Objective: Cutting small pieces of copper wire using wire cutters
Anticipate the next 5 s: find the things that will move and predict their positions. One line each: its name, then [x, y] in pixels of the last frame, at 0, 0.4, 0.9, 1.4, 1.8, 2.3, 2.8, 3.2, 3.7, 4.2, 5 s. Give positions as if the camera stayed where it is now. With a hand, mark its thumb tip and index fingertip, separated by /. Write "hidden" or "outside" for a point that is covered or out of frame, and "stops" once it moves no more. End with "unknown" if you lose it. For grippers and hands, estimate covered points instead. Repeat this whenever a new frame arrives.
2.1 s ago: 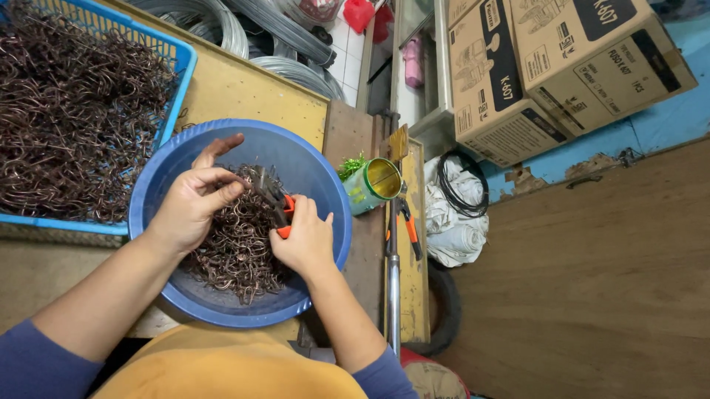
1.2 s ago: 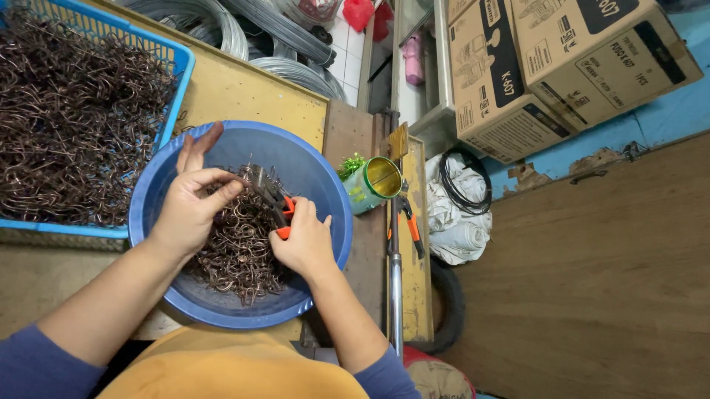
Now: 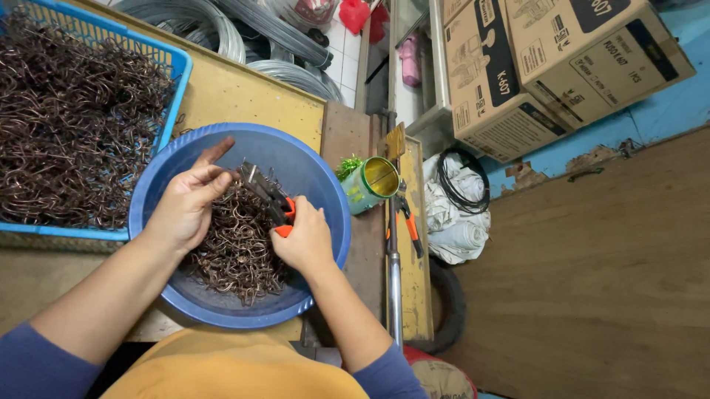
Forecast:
small copper wire piece: [238, 175] [232, 171] [227, 173] [228, 180] [231, 181] [231, 181] [228, 184] [226, 185] [226, 185] [221, 182] [221, 190]
left hand: [232, 177]/[239, 177] [235, 179]/[223, 164] [218, 175]/[208, 167] [226, 189]/[215, 187] [233, 185]/[219, 189] [229, 187]/[217, 190] [226, 190]/[215, 195] [221, 187]/[214, 193] [214, 190]/[211, 196] [209, 189]/[207, 191] [217, 194]/[208, 199]
right hand: [278, 232]/[290, 211] [278, 229]/[289, 210] [279, 226]/[290, 208] [279, 228]/[289, 209] [283, 226]/[289, 219] [286, 230]/[291, 195] [283, 229]/[282, 216] [278, 228]/[284, 225] [277, 228]/[282, 228] [272, 226]/[284, 222] [279, 227]/[285, 221]

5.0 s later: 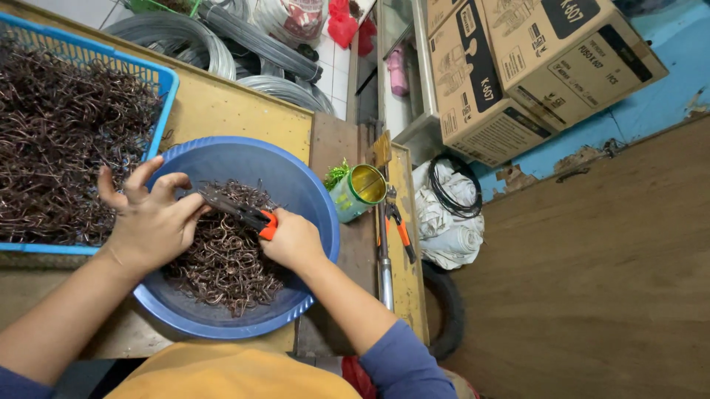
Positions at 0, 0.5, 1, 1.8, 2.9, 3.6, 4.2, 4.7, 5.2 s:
orange-handled wire cutters: [248, 216] [261, 205] [289, 193] [259, 219] [249, 230] [252, 232] [253, 231] [253, 233] [258, 227]
small copper wire piece: [206, 202] [209, 198] [201, 184] hidden hidden hidden hidden hidden hidden
small copper wire piece: hidden hidden hidden hidden hidden hidden hidden [71, 169] [93, 169]
left hand: [202, 206]/[193, 211] [207, 206]/[200, 206] [200, 191]/[192, 191] [115, 158]/[85, 130] [78, 178]/[66, 160] [78, 187]/[76, 172] [83, 186]/[73, 188] [71, 171]/[69, 157] [98, 158]/[82, 182]
right hand: [266, 237]/[272, 231] [277, 230]/[283, 225] [287, 213]/[292, 217] [277, 235]/[273, 226] [273, 240]/[268, 239] [274, 240]/[272, 240] [273, 238]/[270, 239] [275, 240]/[268, 238] [281, 240]/[270, 227]

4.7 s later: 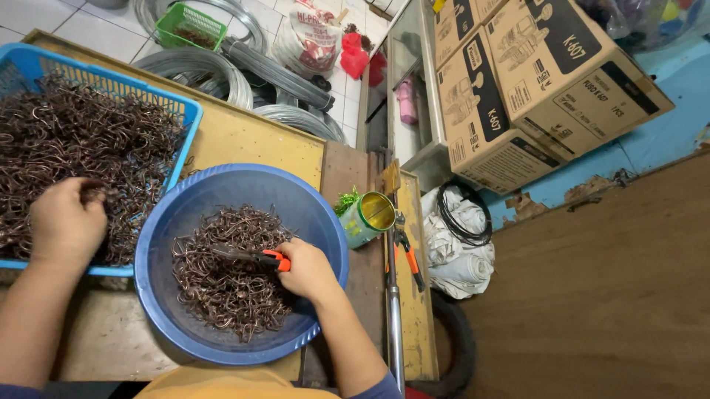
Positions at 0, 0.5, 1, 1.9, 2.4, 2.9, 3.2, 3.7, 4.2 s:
orange-handled wire cutters: [262, 258] [268, 252] [292, 233] [296, 228] [299, 232] [272, 245] [293, 238] stops
small copper wire piece: [98, 194] [118, 194] [237, 235] [243, 206] [241, 201] [231, 221] [237, 193] [253, 215] [250, 218]
left hand: [97, 196]/[97, 183] [123, 184]/[107, 207] [235, 242]/[234, 239] [236, 229]/[236, 229] [239, 218]/[235, 212] [227, 226]/[225, 216] [233, 213]/[232, 213] [244, 233]/[241, 229] [238, 235]/[237, 232]
right hand: [283, 266]/[276, 263] [289, 265]/[279, 252] [296, 247]/[293, 225] [295, 257]/[298, 230] [294, 258]/[301, 234] [287, 271]/[292, 236] [296, 261]/[301, 220] [296, 256]/[306, 217] [294, 256]/[304, 217]

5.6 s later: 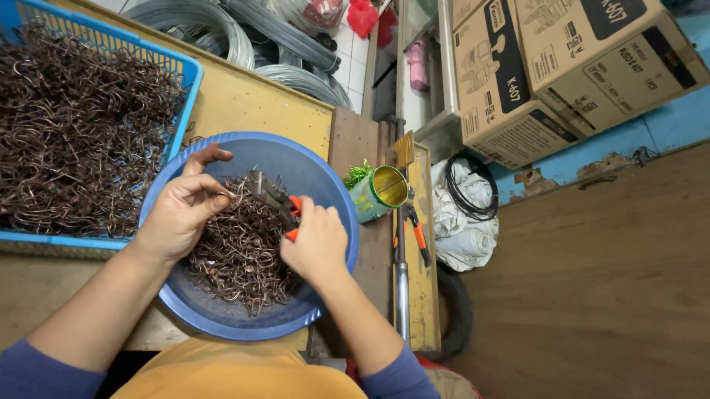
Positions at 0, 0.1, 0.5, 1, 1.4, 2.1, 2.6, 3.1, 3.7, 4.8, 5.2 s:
small copper wire piece: [236, 196] [234, 196] [247, 198] [251, 200] [254, 200] [252, 196] [241, 195] [237, 189] [242, 196] [236, 188] [235, 185]
left hand: [231, 199]/[231, 197] [231, 197]/[230, 198] [242, 204]/[243, 202] [246, 206]/[247, 203] [249, 205]/[249, 200] [248, 201]/[239, 201] [238, 197]/[234, 197] [233, 196]/[229, 195] [238, 201]/[234, 201] [235, 195]/[226, 192] [235, 193]/[226, 190]
right hand: [292, 239]/[300, 203] [286, 243]/[296, 209] [288, 240]/[303, 206] [286, 239]/[301, 208] [282, 241]/[292, 209] [286, 236]/[289, 213] [284, 234]/[284, 216] [279, 249]/[282, 213] [289, 236]/[291, 216] [283, 235]/[287, 222] [280, 234]/[286, 222]

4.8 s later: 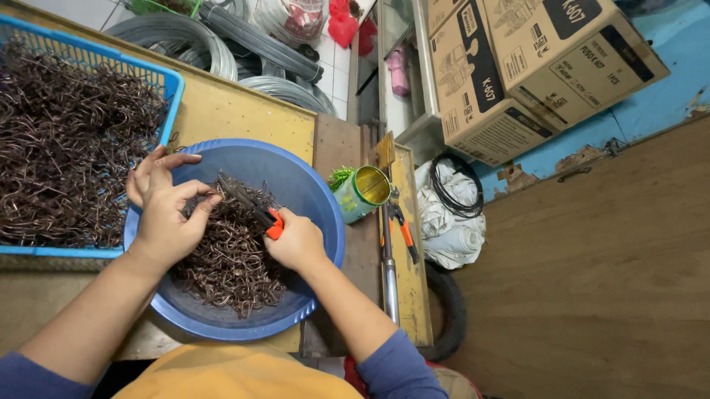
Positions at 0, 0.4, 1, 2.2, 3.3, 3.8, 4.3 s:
orange-handled wire cutters: [259, 211] [260, 212] [287, 202] [263, 209] stops
small copper wire piece: hidden hidden hidden hidden hidden [84, 175] [171, 172]
left hand: [220, 198]/[211, 195] [220, 197]/[211, 194] [235, 215]/[235, 201] [120, 209]/[113, 210] [90, 229]/[92, 219] [80, 183]/[76, 174] [162, 177]/[170, 165]
right hand: [271, 237]/[274, 225] [268, 236]/[273, 224] [282, 229]/[287, 220] [276, 232]/[276, 203] stops

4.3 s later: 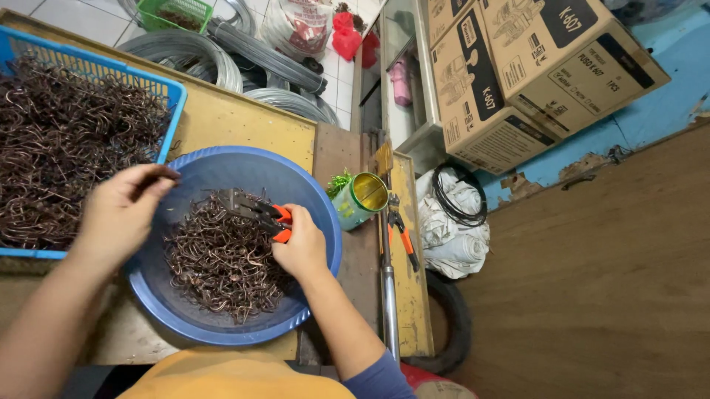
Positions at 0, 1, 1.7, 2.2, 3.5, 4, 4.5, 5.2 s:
orange-handled wire cutters: [266, 215] [264, 212] [266, 212] [266, 212] [273, 209] [272, 210] [269, 209] [276, 205]
small copper wire piece: [176, 180] [222, 200] [217, 197] [223, 212] [224, 202] [224, 204] [220, 198] [215, 191]
left hand: [168, 184]/[175, 172] [217, 206]/[218, 195] [209, 197]/[215, 190] [223, 219]/[217, 204] [220, 205]/[221, 210] [221, 208]/[221, 212] [215, 204]/[216, 209] [208, 201]/[209, 207]
right hand: [282, 242]/[281, 212] [282, 238]/[284, 209] [281, 238]/[284, 210] [283, 239]/[285, 210] [285, 236]/[283, 203] [285, 238]/[286, 202] [284, 237]/[295, 211] [281, 238]/[279, 214]

